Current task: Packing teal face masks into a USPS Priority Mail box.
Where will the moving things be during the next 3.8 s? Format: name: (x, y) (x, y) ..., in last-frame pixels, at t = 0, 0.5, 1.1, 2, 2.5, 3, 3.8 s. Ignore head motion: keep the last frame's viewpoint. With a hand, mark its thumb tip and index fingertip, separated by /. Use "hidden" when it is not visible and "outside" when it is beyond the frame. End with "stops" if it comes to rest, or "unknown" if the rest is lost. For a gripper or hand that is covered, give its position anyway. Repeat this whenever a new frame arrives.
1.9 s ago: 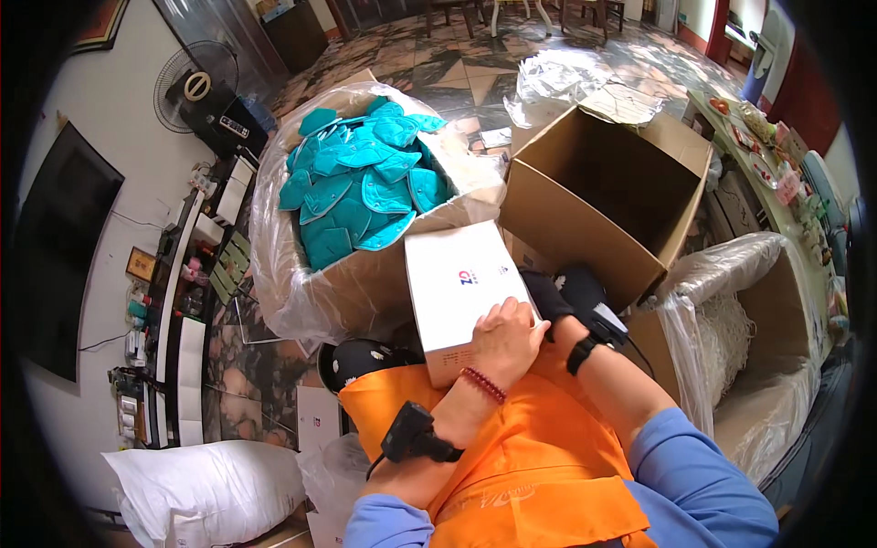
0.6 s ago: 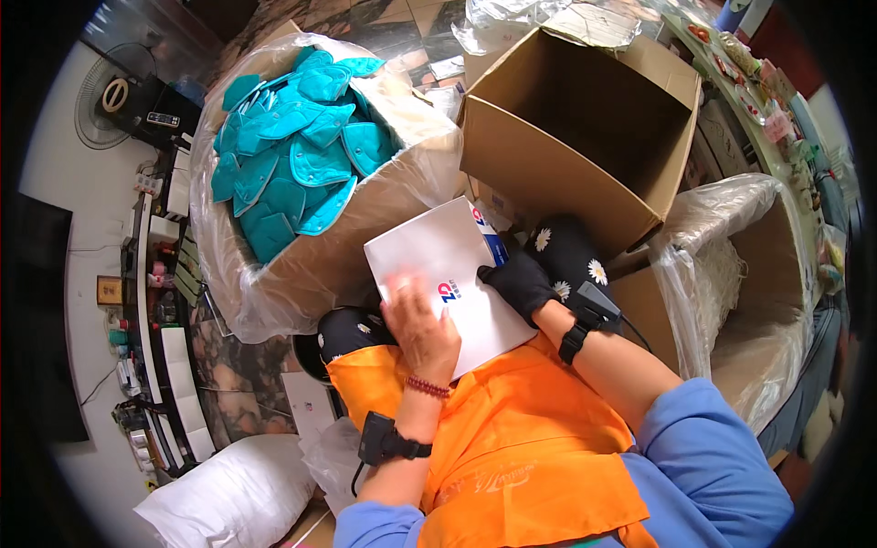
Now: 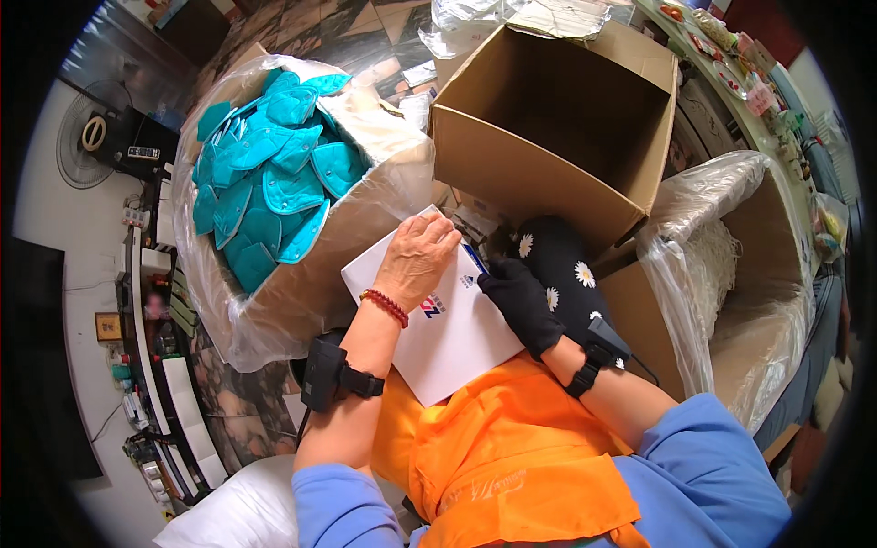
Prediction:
left hand: (448, 251)/(456, 235) (437, 247)/(441, 234) (432, 255)/(441, 238) (445, 281)/(450, 271) (456, 252)/(459, 241) (453, 271)/(448, 262) (455, 287)/(447, 262)
right hand: (477, 284)/(482, 267) (479, 279)/(484, 267) (447, 226)/(453, 226) (453, 224)/(455, 222) (475, 239)/(480, 235) (496, 295)/(493, 292) (487, 285)/(487, 285)

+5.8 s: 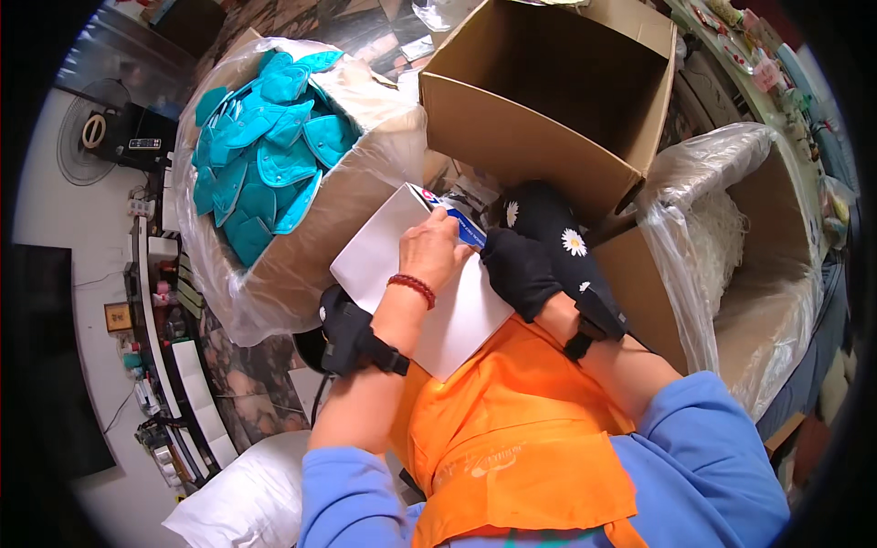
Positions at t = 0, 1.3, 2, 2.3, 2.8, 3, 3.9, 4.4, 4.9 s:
white cardboard mask box: (425, 279) (416, 276) (414, 294) (412, 287) (399, 289) (404, 284) stops
left hand: (469, 248)/(453, 241) (358, 332)/(314, 313) (339, 219)/(332, 222) (332, 216)/(326, 239) (348, 284)/(304, 264) (424, 342)/(400, 305) (416, 348)/(415, 310) (369, 302)/(371, 301) (405, 299)/(397, 300)
right hand: (489, 252)/(488, 250) (489, 252)/(490, 239) (475, 395)/(466, 390) (481, 381)/(455, 373) (457, 366)/(433, 352) (459, 317)/(434, 296) (455, 364)/(428, 348) (431, 293)/(417, 273) (419, 295)/(411, 272)

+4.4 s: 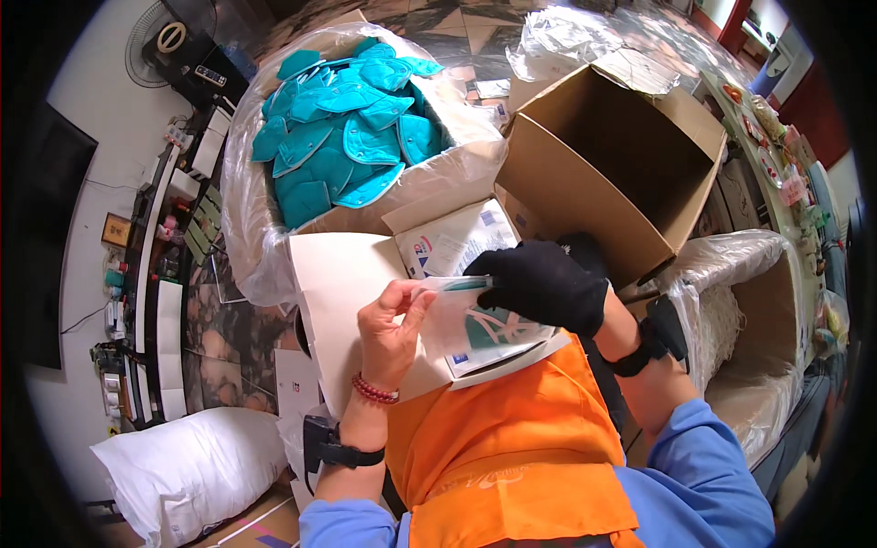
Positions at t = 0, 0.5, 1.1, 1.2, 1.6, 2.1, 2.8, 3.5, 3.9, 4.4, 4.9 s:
clear printed mask wrappers: (480, 323) (483, 316) (493, 325) (496, 316) (499, 320) (502, 303) (503, 303) (487, 273) (513, 277) (477, 294) (514, 291)
teal folded face masks: (496, 326) (495, 327) (499, 337) (500, 335) (502, 325) (505, 312) (495, 303) (496, 276) (516, 277) (482, 292) (481, 297)
left hand: (428, 292)/(428, 293) (455, 302)/(445, 301) (457, 276)/(455, 295) (460, 279)/(462, 300) (450, 269)/(450, 286) (484, 295)/(479, 282) (504, 315)/(496, 291) (476, 304)/(486, 287) (472, 304)/(479, 276) (479, 317)/(481, 294) (467, 295)/(463, 281)
right hand: (488, 300)/(478, 280) (470, 301)/(467, 279) (472, 303)/(473, 298) (474, 317)/(477, 314) (488, 347)/(500, 348) (500, 270)/(509, 265) (471, 275)/(482, 270) (533, 245)/(535, 243) (562, 244)/(566, 242) (515, 281)/(523, 279) (551, 266)/(557, 268)

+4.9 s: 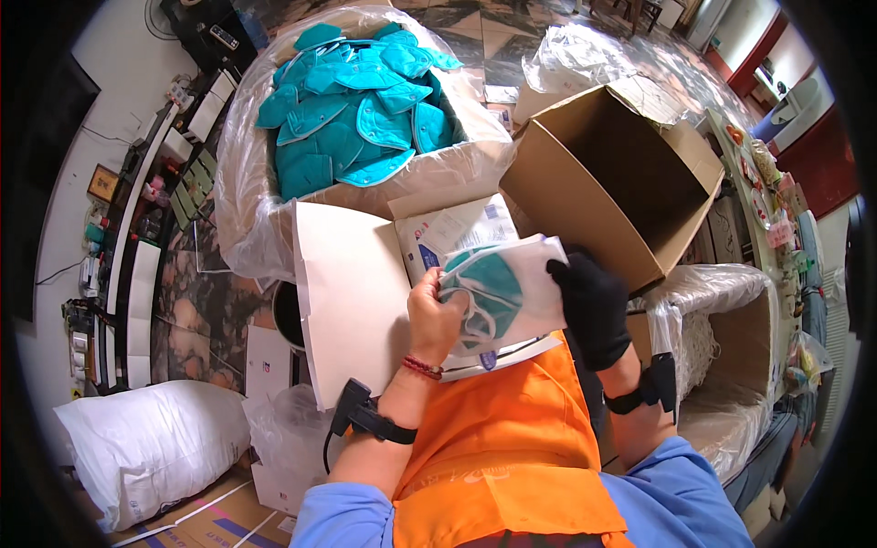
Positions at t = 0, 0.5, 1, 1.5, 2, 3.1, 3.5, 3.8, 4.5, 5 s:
clear printed mask wrappers: (515, 289) (646, 164) hidden hidden hidden hidden hidden hidden hidden hidden
teal folded face masks: (481, 292) (493, 335) (489, 349) (473, 331) stops
clear printed mask wrappers: (456, 230) (456, 230) (454, 246) (454, 243) (454, 242) (479, 261) (500, 276) (496, 296) (499, 275) (496, 273)
left hand: (462, 290)/(459, 276) (457, 326)/(472, 305) (462, 352)/(472, 334) (396, 292)/(401, 267) (423, 291)/(417, 273) (430, 244)/(422, 257) (438, 247)/(434, 274) (443, 244)/(438, 266) (472, 275)/(463, 266) (483, 290)/(473, 263)
right hand: (552, 270)/(558, 273) (672, 201)/(648, 191) (453, 275)/(430, 242) (470, 226)/(463, 217) (464, 268)/(446, 234) (437, 270)/(443, 258) (455, 290)/(462, 289) (475, 320)/(484, 320) (493, 255)/(491, 249) (472, 264)/(469, 253)

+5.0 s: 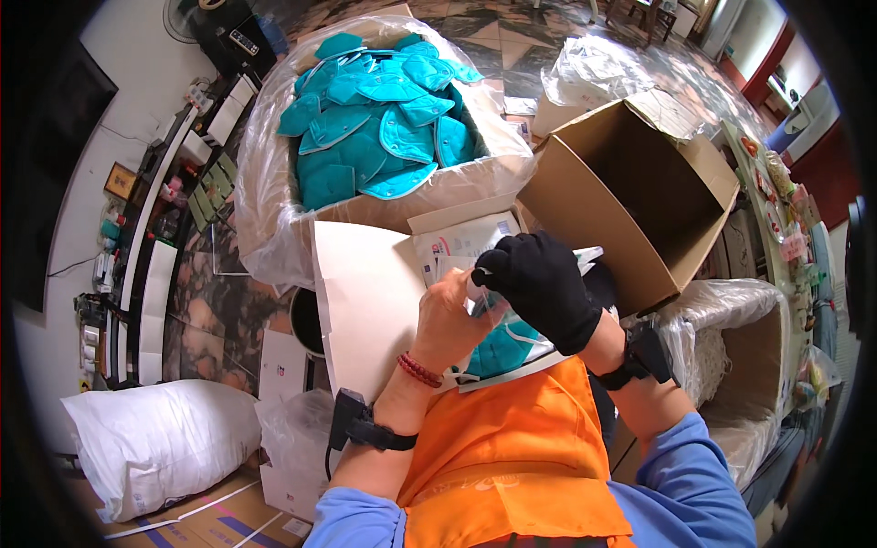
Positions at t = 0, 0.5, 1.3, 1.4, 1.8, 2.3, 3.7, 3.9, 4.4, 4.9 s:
teal folded face masks: (502, 347) (502, 347) (502, 347) (502, 347) (513, 336) (501, 323) (507, 331) (499, 327) (523, 332) (527, 336)
clear printed mask wrappers: (514, 288) (499, 274) (636, 213) (640, 228) hidden hidden hidden hidden hidden hidden
teal folded face masks: (496, 299) (505, 279) (452, 263) (455, 272) (456, 263) (456, 263) (450, 262) (458, 240) (499, 227) (523, 237)
left hand: (501, 304)/(491, 278) (487, 297)/(485, 276) (437, 297)/(436, 265) (437, 298)/(430, 267) (477, 334)/(475, 314) (470, 356)/(484, 318) (500, 359)/(496, 346) (501, 370)/(505, 358) (505, 331)/(501, 319) (500, 322)/(497, 313)
right hand: (491, 279)/(488, 268) (548, 257)/(552, 251) (663, 240)/(674, 225) (598, 293)/(596, 275) (514, 331)/(520, 298) (506, 344)/(491, 313) (462, 259)/(474, 240) (477, 240)/(483, 215) (506, 215)/(513, 198) (535, 230)/(519, 196)

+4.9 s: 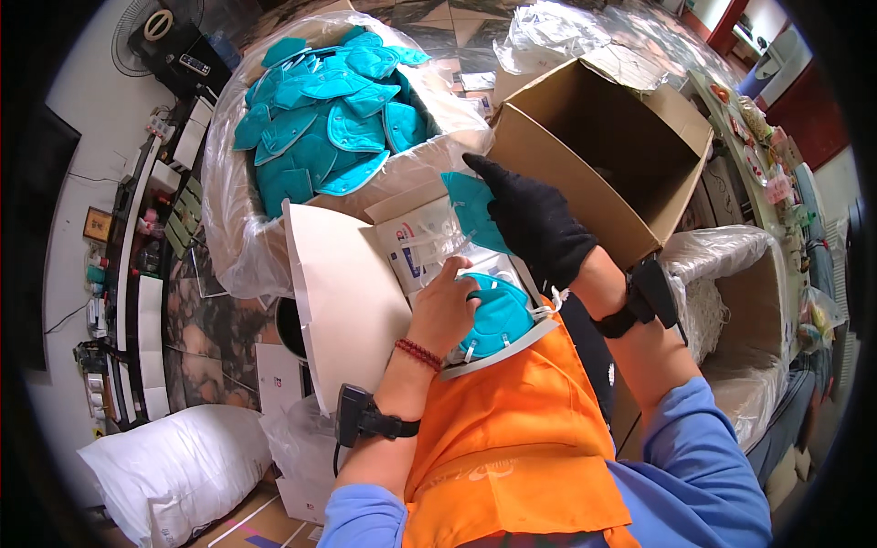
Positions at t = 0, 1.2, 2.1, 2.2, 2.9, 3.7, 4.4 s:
teal folded face masks: (495, 315) (476, 302) (424, 264) (426, 267) (461, 303) (458, 304) (452, 305)
teal folded face masks: (478, 211) (549, 211) (474, 223) (473, 222) (501, 202) (463, 255) (445, 285)
left hand: (477, 302)/(474, 292) (428, 322)/(422, 321) (397, 289)/(412, 266) (401, 290)/(416, 268) (426, 290)/(420, 274) (454, 287)/(445, 280) (426, 256)/(431, 240)
right hand: (496, 203)/(474, 170) (549, 207)/(545, 203) (476, 258)/(477, 247) (477, 255)/(479, 248) (531, 204)/(529, 198) (482, 295)/(489, 260) (464, 309)/(458, 253)

